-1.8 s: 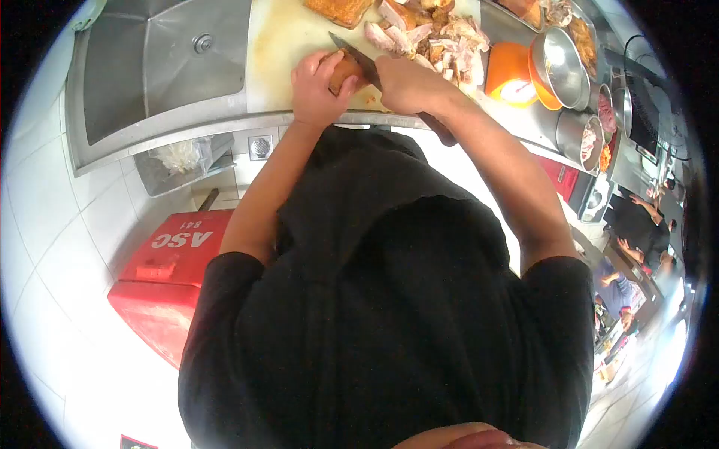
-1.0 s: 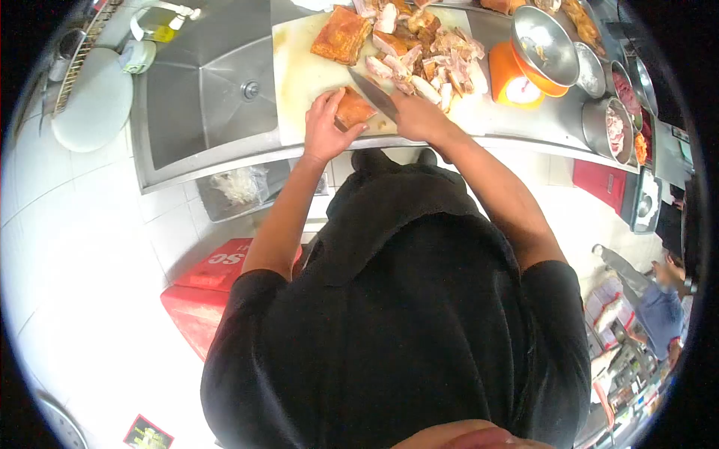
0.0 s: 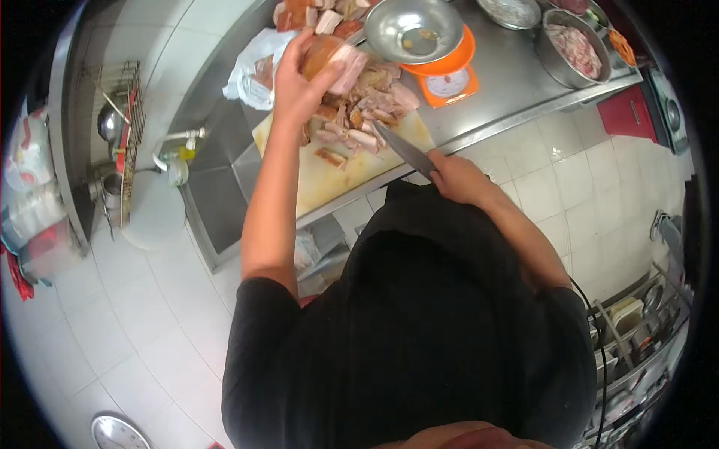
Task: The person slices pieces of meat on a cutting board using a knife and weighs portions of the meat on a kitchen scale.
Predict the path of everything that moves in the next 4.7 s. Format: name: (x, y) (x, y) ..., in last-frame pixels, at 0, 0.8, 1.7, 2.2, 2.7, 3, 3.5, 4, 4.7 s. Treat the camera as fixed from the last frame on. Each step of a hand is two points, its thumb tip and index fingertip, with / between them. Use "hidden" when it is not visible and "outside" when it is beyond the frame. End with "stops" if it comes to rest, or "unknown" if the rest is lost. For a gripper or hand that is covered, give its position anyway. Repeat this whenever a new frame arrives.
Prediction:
large kitchen knife: (411, 154) (453, 152) (447, 149) (452, 156) (433, 149) (368, 163) (349, 168) (341, 147) (321, 92)
small block of roast pork: (334, 62) (425, 32) (418, 23) outside hidden hidden hidden hidden hidden
large slab of roast pork: (294, 129) (294, 129) (294, 129) (294, 129) (294, 129) (291, 119) (267, 159) (252, 168) (252, 168)
short slice of roast pork: (331, 157) (331, 157) (331, 157) (331, 157) (331, 157) (331, 157) (331, 157) (326, 158) (285, 97)
left hand: (341, 65)/(314, 32) (433, 46)/(419, 5) (423, 19)/outside outside (269, 59)/(251, 55) (302, 134)/(276, 113) (280, 169)/(258, 154) (322, 175)/(309, 155) (278, 105)/(265, 93)
right hand: (435, 174)/(436, 163) (473, 179)/(474, 166) (469, 174)/(470, 160) (471, 180)/(475, 171) (446, 172)/(449, 161) (387, 175)/(387, 164) (358, 177)/(358, 167) (352, 155)/(348, 146) (331, 101)/(331, 90)

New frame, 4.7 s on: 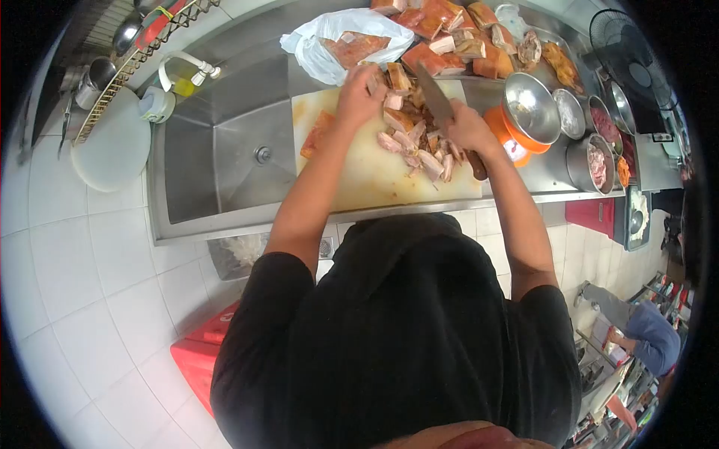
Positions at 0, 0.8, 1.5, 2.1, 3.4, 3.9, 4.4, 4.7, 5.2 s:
large kitchen knife: (439, 107) (393, 162) (383, 160) (361, 143) (344, 133) (349, 136) (360, 144) (366, 152) (379, 168)
large slab of roast pork: (317, 135) (338, 159) (336, 161) (337, 157) (341, 158) (342, 157) (346, 155) (351, 157) (351, 158)
left hand: (380, 89)/(373, 69) (336, 158)/(331, 144) (331, 155)/(318, 141) (333, 149)/(318, 138) (335, 144)/(326, 137) (337, 145)/(329, 138) stops
right hand: (448, 121)/(445, 110) (406, 178)/(407, 162) (396, 179)/(402, 170) (375, 158)/(381, 152) (356, 143)/(362, 142) (362, 147)/(365, 142) (378, 155)/(371, 135) (388, 170)/(386, 163) (395, 191)/(393, 175)

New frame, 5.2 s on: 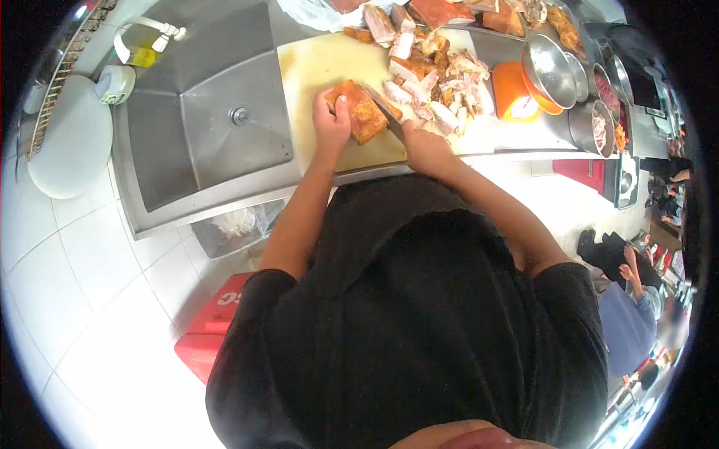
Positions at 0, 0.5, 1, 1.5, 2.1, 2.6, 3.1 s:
large kitchen knife: (391, 121) (414, 111) (372, 111) (372, 108) stops
left hand: (341, 98)/(334, 90) (341, 129)/(323, 119) (343, 134)/(324, 124) (339, 134)/(310, 112) (366, 125)/(356, 102) stops
right hand: (411, 146)/(408, 129) (428, 133)/(433, 122) (396, 139)/(398, 128) (396, 141)/(396, 130) (397, 134)/(396, 120) (400, 124)/(396, 114) (397, 119)/(386, 102)

